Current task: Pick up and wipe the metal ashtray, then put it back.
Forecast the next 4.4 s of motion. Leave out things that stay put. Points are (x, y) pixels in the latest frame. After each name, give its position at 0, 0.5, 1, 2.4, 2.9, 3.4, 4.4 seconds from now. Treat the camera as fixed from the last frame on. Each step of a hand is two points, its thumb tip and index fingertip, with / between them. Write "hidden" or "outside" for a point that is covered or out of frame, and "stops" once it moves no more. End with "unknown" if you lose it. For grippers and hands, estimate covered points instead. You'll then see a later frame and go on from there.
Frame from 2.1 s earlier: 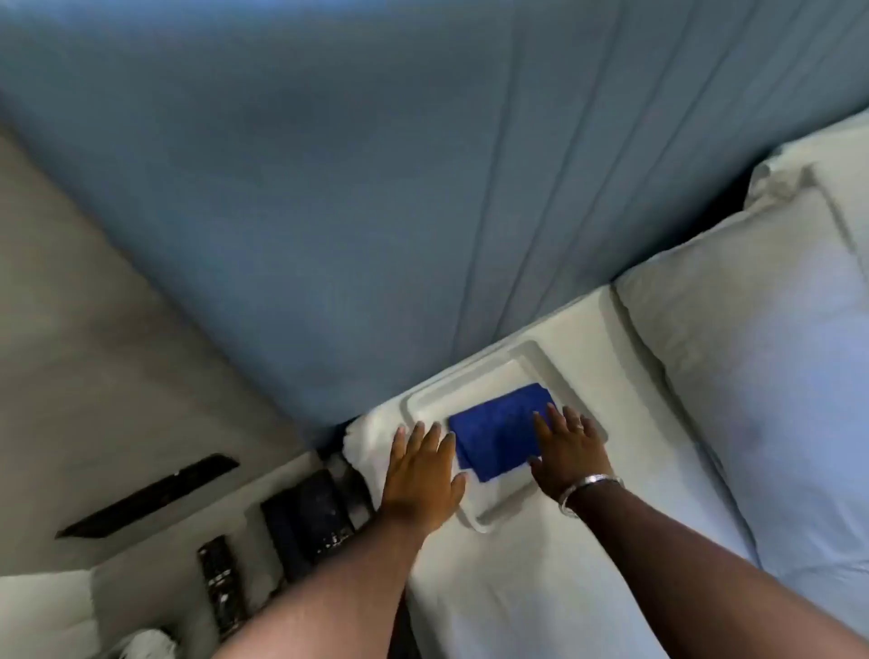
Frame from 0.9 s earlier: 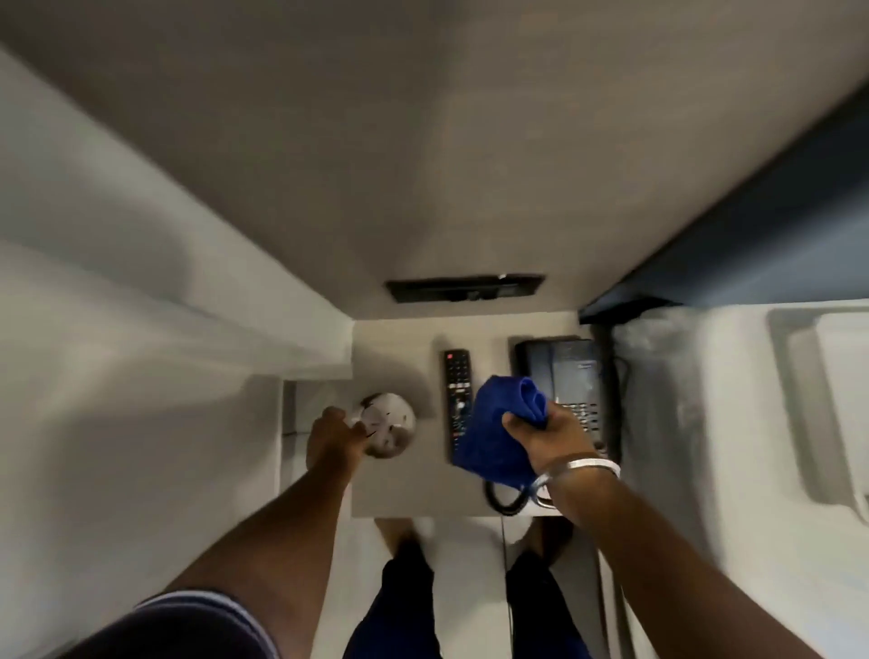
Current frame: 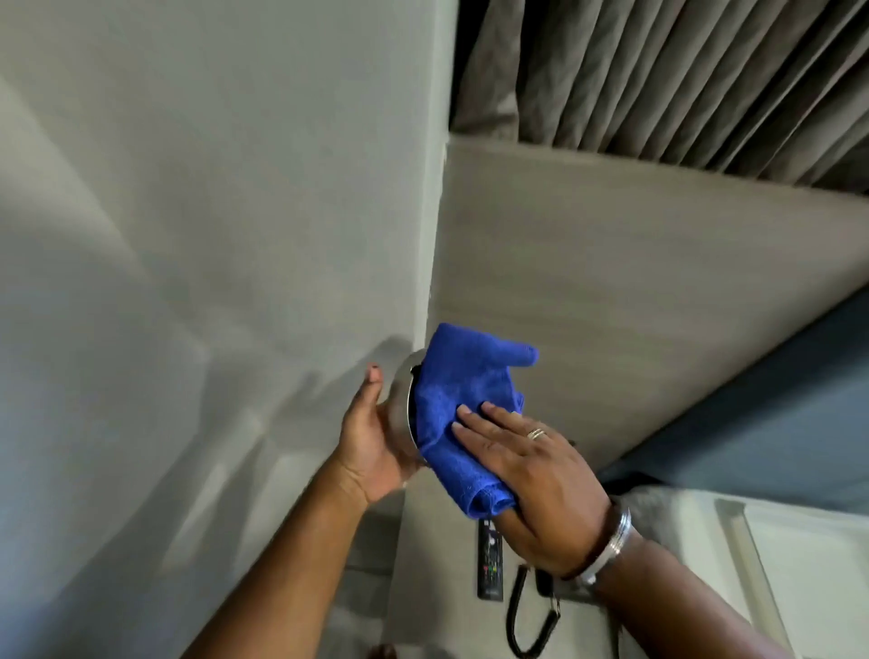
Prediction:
blue cloth: (468, 408) (520, 371) (636, 469) (750, 273) (773, 332) (633, 241) (500, 530)
round metal ashtray: (407, 408) (462, 360) (529, 396) (648, 268) (520, 227) (265, 275) (407, 374)
left hand: (411, 372)/(468, 377) (439, 325)/(538, 298) (523, 347)/(609, 338) unknown
right hand: (477, 491)/(451, 426) (506, 415)/(465, 396) (592, 407)/(586, 408) (744, 210)/(792, 210) (583, 271)/(614, 278) (628, 187)/(629, 195) (544, 493)/(498, 545)

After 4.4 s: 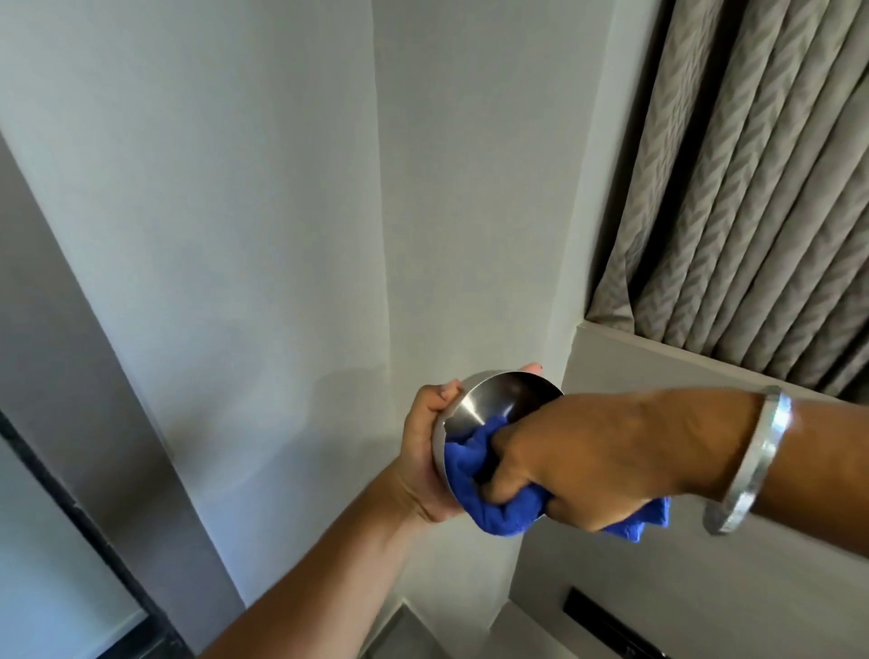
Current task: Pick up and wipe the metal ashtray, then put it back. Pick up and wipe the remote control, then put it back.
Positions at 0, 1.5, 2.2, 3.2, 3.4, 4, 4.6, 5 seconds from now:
blue cloth: (500, 489) (596, 425) (632, 511) (519, 539) (535, 570) outside outside outside
round metal ashtray: (492, 421) (519, 394) (435, 417) (525, 512) (538, 514) (502, 606) outside outside
left hand: (464, 383)/(530, 384) (531, 383)/(524, 332) (403, 392)/(485, 368) (515, 506)/(541, 507) (517, 509)/(550, 527) (489, 577)/(501, 587) outside outside
right hand: (534, 493)/(500, 511) (549, 373)/(526, 379) (667, 496)/(618, 474) (522, 570)/(525, 576) (516, 525)/(501, 533) outside outside outside

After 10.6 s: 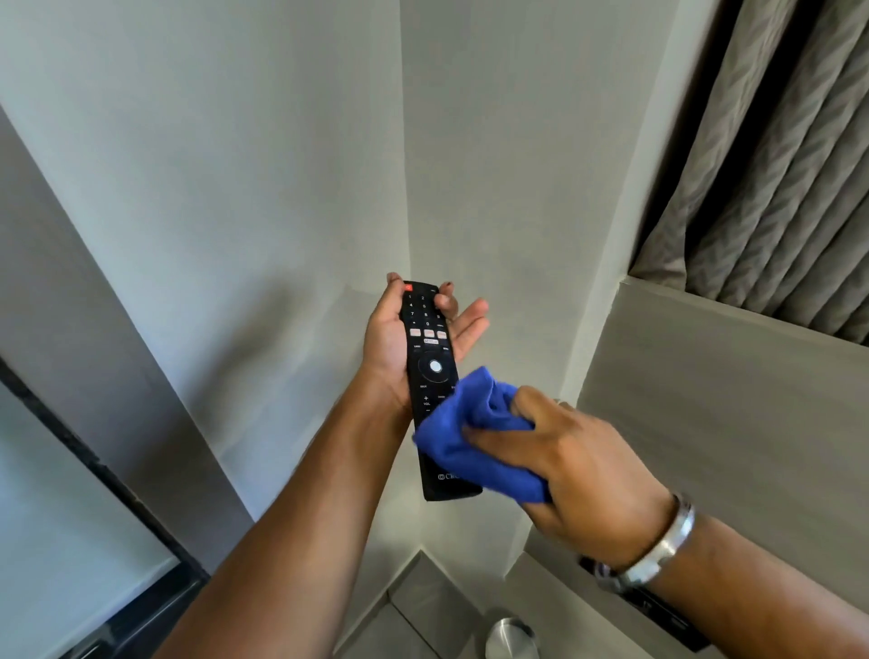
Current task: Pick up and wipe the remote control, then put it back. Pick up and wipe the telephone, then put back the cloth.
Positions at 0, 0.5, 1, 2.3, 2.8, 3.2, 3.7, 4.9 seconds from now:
blue cloth: (475, 438) (465, 433) (507, 296) outside outside outside outside outside
black remote control: (436, 390) (445, 375) (488, 438) outside outside outside stops
left hand: (401, 270)/(455, 290) (414, 271)/(468, 293) (471, 295)/(522, 309) (619, 638)/(607, 639) (625, 658)/(606, 631) outside outside outside
right hand: (499, 476)/(461, 452) (476, 478)/(444, 434) (508, 344)/(485, 298) outside outside outside outside outside

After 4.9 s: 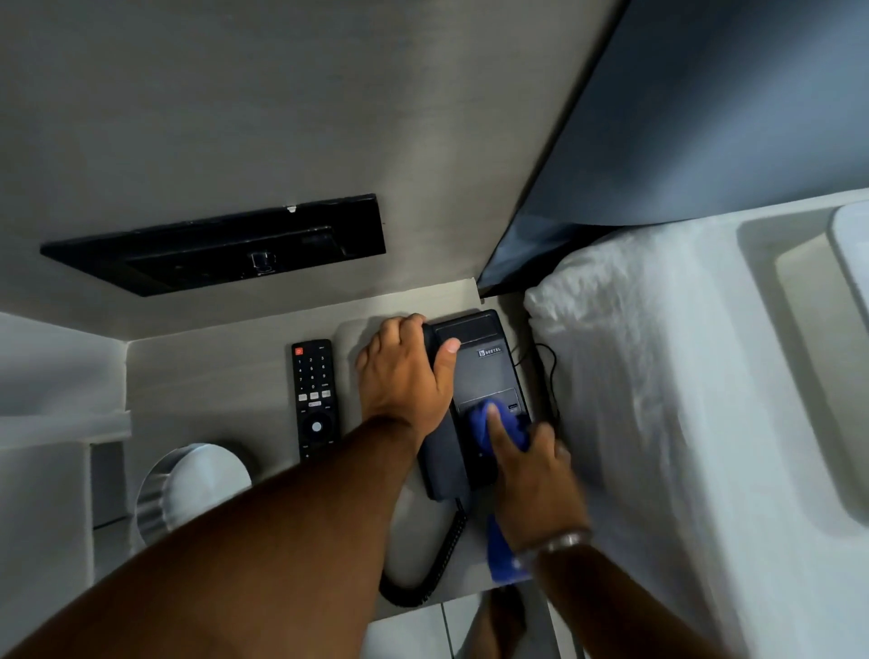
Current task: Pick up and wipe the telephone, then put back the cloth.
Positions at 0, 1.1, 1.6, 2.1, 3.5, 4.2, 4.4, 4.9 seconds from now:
blue cloth: (497, 432) (512, 452) (546, 462) (528, 504) (458, 524) (484, 397) outside outside
left hand: (447, 338)/(418, 325) (450, 338)/(419, 326) (451, 338)/(418, 326) (451, 338)/(419, 325) (437, 315)/(411, 281) (307, 327)/(326, 332) (257, 200)/(422, 327) (577, 485)/(580, 475)
right hand: (507, 468)/(496, 397) (533, 502)/(517, 428) (534, 473)/(543, 453) (548, 559)/(524, 476) (481, 557)/(451, 503) (446, 323)/(451, 309) outside/(520, 431) outside

